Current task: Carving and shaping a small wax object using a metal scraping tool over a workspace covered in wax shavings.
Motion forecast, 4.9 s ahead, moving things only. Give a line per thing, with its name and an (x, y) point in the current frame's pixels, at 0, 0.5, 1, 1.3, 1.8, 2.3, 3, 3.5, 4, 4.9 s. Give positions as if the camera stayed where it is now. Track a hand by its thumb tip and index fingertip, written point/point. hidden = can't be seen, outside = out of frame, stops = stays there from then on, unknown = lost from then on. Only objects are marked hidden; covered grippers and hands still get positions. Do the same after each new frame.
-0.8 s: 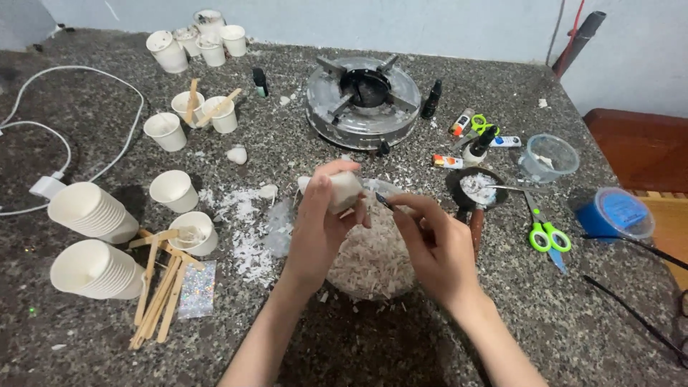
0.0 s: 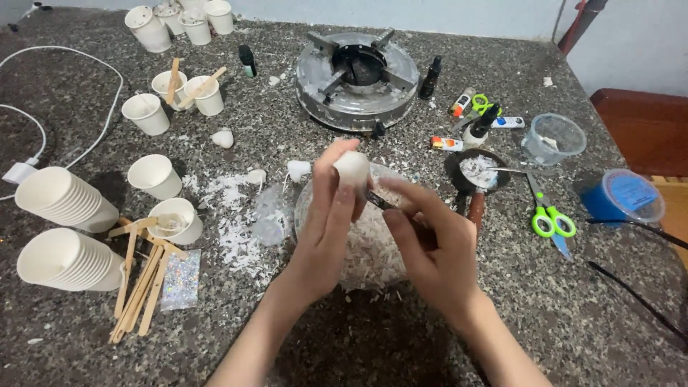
white wax piece: (351, 173) (359, 183) stops
metal scraping tool: (381, 202) (382, 197) (375, 207) (371, 207) (368, 210) (363, 212) (377, 201) (367, 206) (371, 204) (367, 209)
left hand: (342, 183)/(358, 143) (353, 199)/(366, 157) (357, 201)/(366, 156) (355, 202)/(368, 159) (351, 200)/(360, 158) (355, 203)/(369, 170) (361, 200)/(375, 177) (357, 201)/(366, 168) (361, 203)/(370, 170) (355, 203)/(369, 170)
right hand: (392, 211)/(384, 179) (388, 212)/(376, 180) (386, 220)/(378, 187) (381, 222)/(374, 189) (380, 222)/(374, 188) (375, 227)/(366, 188) (379, 216)/(377, 208) (379, 218)/(365, 182) (381, 219)/(367, 188) (378, 226)/(364, 191)

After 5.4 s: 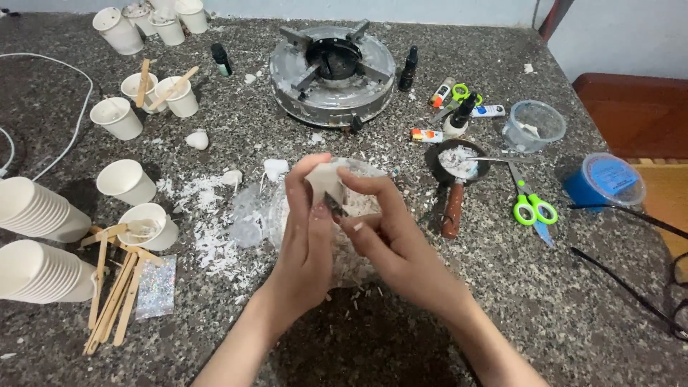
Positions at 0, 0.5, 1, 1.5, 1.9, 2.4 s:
white wax piece: (325, 182) (324, 183) (310, 180) (312, 167) (315, 178) (330, 184)
metal scraping tool: (335, 207) (342, 197) (358, 173) (363, 176) (346, 194) (339, 212)
left hand: (323, 199)/(337, 169) (320, 194)/(338, 168) (283, 166)/(333, 165) (307, 171)/(312, 135) (289, 169)/(328, 152) (308, 179)/(348, 169)
right hand: (350, 223)/(338, 185) (353, 216)/(339, 185) (371, 195)/(355, 173) (368, 193)/(361, 167) (356, 209)/(345, 190) (346, 218)/(335, 196)

